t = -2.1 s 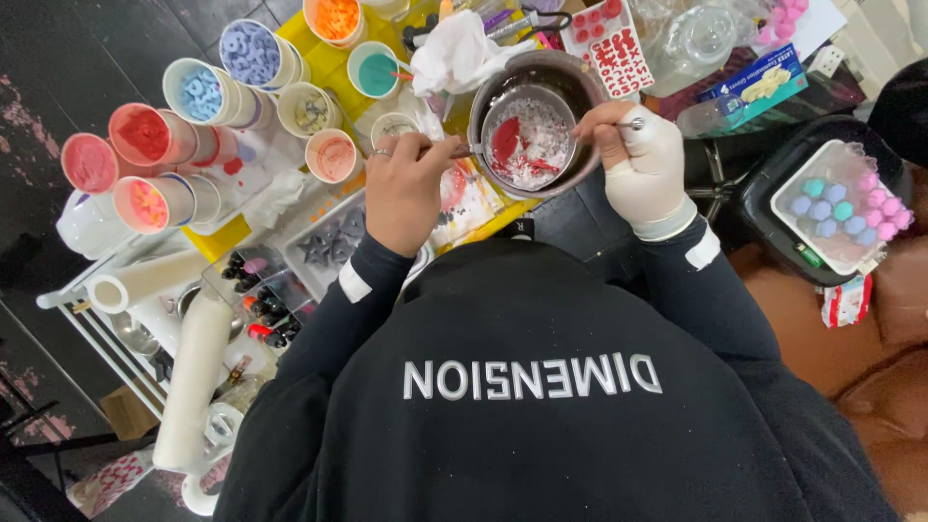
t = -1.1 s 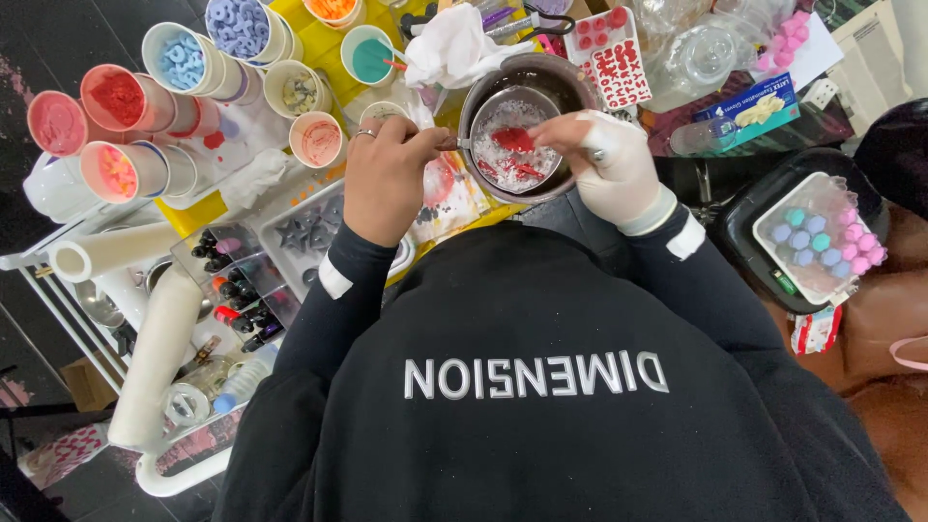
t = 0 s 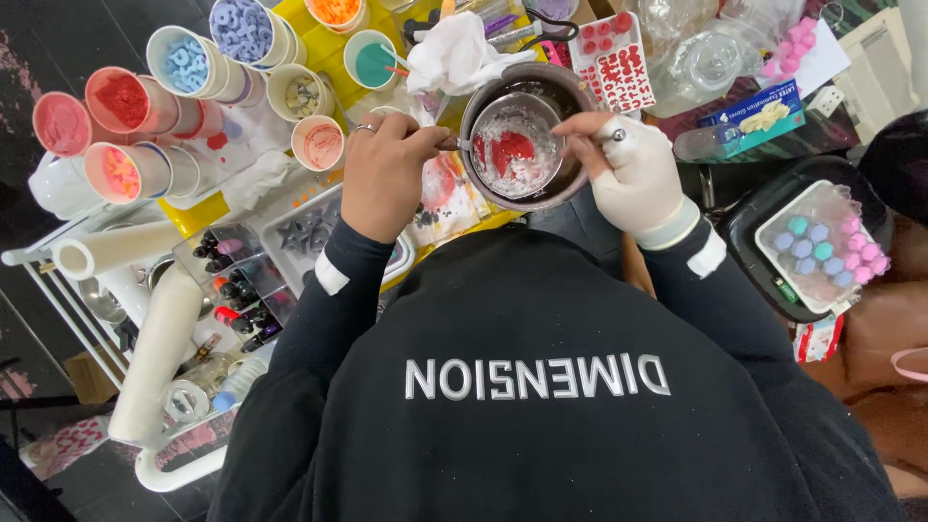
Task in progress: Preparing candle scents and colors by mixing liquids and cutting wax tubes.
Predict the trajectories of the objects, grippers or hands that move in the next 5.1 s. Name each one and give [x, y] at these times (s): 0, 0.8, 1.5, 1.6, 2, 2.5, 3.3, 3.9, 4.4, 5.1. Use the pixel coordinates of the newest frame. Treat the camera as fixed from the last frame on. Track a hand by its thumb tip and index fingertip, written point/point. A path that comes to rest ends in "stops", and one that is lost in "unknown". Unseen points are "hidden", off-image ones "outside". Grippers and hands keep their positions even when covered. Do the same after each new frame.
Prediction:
thin metal stirring rod: [568, 142] [536, 140] [508, 130] [513, 123] [535, 158] [519, 136] [539, 123] [536, 161] [534, 159] [561, 161]
small metal melting pot with wooden handle: [516, 145] [513, 151] [504, 152] [503, 151] [501, 152] [499, 148] [502, 159] [501, 160] [506, 156] [509, 157]
left hand: [435, 149]/[443, 135] [430, 153]/[442, 140] [425, 169]/[434, 149] [422, 171]/[432, 149] [421, 171]/[432, 152] [416, 173]/[429, 150] [417, 175]/[432, 156] [415, 173]/[431, 155] [419, 176]/[437, 154] [422, 176]/[440, 153]
right hand: [577, 142]/[559, 130] [547, 137]/[538, 142] [519, 131]/[509, 134] [528, 117]/[521, 122] [545, 139]/[538, 147] [530, 119]/[530, 126] [559, 112]/[557, 125] [546, 159]/[543, 164] [548, 150]/[548, 159] [571, 150]/[575, 158]

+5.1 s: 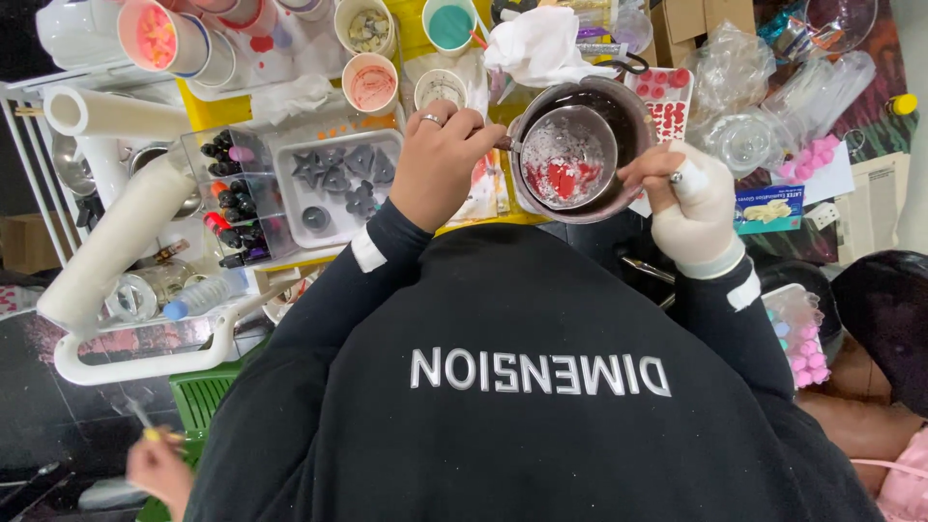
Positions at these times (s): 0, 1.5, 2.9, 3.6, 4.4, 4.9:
thin metal stirring rod: [624, 177] [614, 195] [599, 195] [585, 195] [568, 189] [576, 202]
right hand: [639, 170]/[638, 178] [637, 201]/[633, 203] [618, 183]/[610, 192] [600, 190]/[596, 199] [577, 205]/[571, 205] [584, 205]/[584, 212]

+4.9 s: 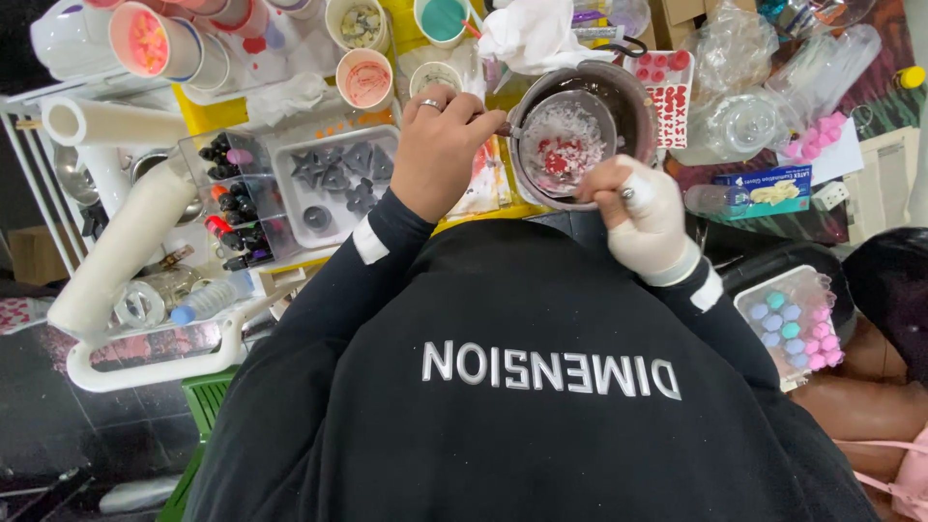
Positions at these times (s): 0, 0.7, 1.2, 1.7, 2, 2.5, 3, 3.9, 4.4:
thin metal stirring rod: [583, 186] [603, 172] [649, 128] [641, 125] [637, 116] [662, 112] stops
small metal melting pot with wooden handle: [567, 142] [567, 141] [573, 135] [581, 127] [580, 122] [593, 118] stops
left hand: [477, 132]/[500, 116] [478, 135]/[498, 117] [479, 128]/[505, 116] [497, 124]/[515, 103] [516, 126]/[515, 81] [463, 178]/[460, 146] [182, 254]/[165, 254] [260, 246]/[268, 254] [117, 238]/[120, 221]
right hand: [591, 187]/[592, 194] [625, 163]/[613, 168] [678, 121]/[668, 129] [670, 121]/[666, 122] [658, 128]/[665, 108] [702, 114]/[734, 71] [474, 200]/[472, 203] [349, 225]/[329, 219] [307, 218]/[284, 215]

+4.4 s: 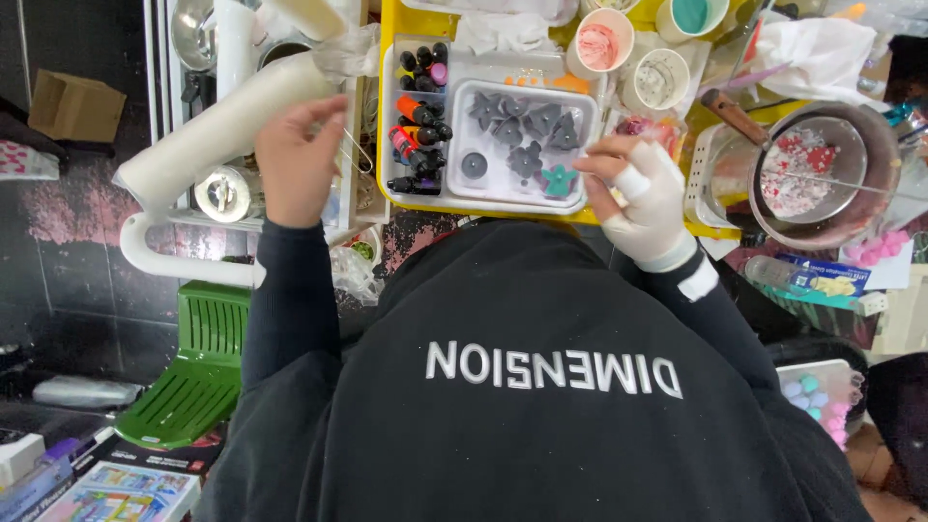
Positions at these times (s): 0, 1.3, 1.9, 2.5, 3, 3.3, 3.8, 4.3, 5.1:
small metal scissors: hidden [789, 242] [801, 229] [745, 232] [724, 238] [724, 236] [713, 236] stops
small red dye bottle: [628, 128] [663, 137] [677, 154] [690, 186] [699, 198] [696, 196] [691, 201] stops
left hand: [341, 118]/[344, 102] [663, 158]/[665, 125] [685, 151]/[691, 152] [707, 205]/[693, 174] [708, 218]/[708, 189] [704, 218]/[704, 188] [694, 219]/[699, 192] stops
right hand: [590, 171]/[582, 161] [772, 258]/[790, 260] [772, 246]/[798, 246] [733, 246]/[748, 239] [703, 277]/[719, 251] [703, 276]/[728, 255] [698, 273]/[722, 255] [693, 271]/[718, 253] [690, 271]/[717, 256]

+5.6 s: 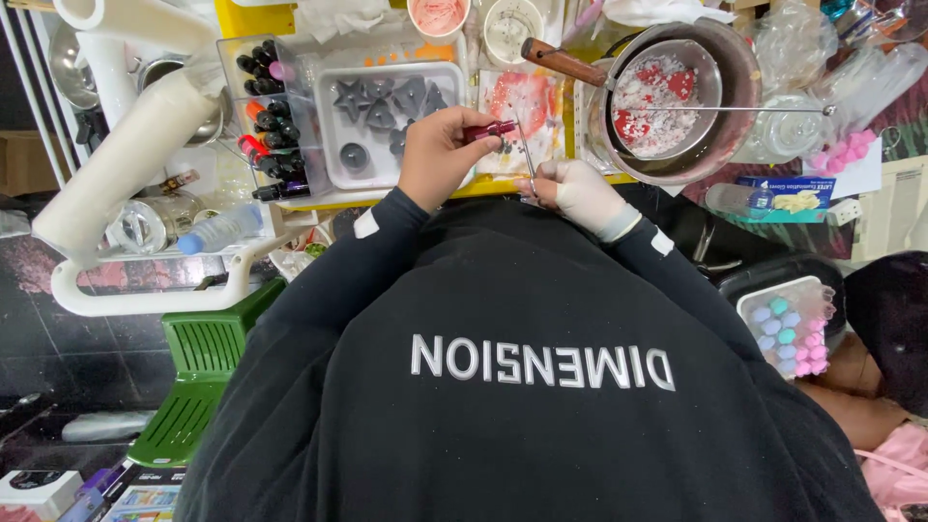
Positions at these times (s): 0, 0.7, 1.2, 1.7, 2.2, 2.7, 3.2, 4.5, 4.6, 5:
small metal scissors: [528, 160] [547, 155] [508, 110] [511, 87] [510, 105] stops
small red dye bottle: [489, 130] [485, 117] [457, 158] [450, 164] [443, 168] [583, 187] [724, 99] [756, 68] [772, 74] [765, 127]
left hand: [495, 140]/[493, 122] [488, 126]/[485, 106] [450, 165]/[465, 152] [441, 171]/[454, 157] [446, 177]/[451, 153] [563, 203]/[590, 181] [577, 157]/[586, 128] [570, 155]/[575, 137] stops
right hand: [521, 186]/[534, 203] [530, 177]/[548, 195] [504, 135]/[526, 117] [516, 117]/[522, 113] [487, 154]/[490, 144] [620, 189]/[579, 161] [710, 101]/[726, 82] [731, 72]/[759, 56] [752, 77]/[775, 66] [738, 127]/[768, 113]

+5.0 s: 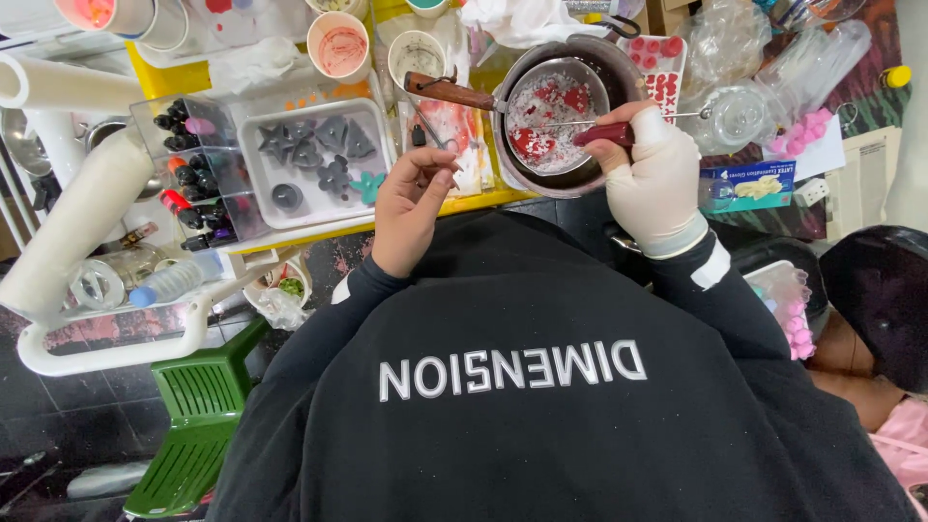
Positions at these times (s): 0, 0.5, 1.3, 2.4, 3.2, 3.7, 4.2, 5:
small red dye bottle: [608, 135] [612, 135] [614, 99] [604, 95] [584, 103] [653, 137] [596, 186] [549, 188]
left hand: [446, 176]/[451, 158] [450, 175]/[455, 159] [449, 178]/[453, 162] [450, 180]/[454, 164] [453, 181]/[457, 166] [441, 174]/[447, 155] [438, 140]/[441, 123] [455, 171]/[452, 164]
right hand: [583, 138]/[609, 122] [588, 138]/[614, 124] [592, 102]/[620, 90] [583, 94]/[609, 81] [561, 106]/[586, 94] [684, 145]/[663, 127] [625, 185]/[609, 172] [574, 185]/[558, 174]

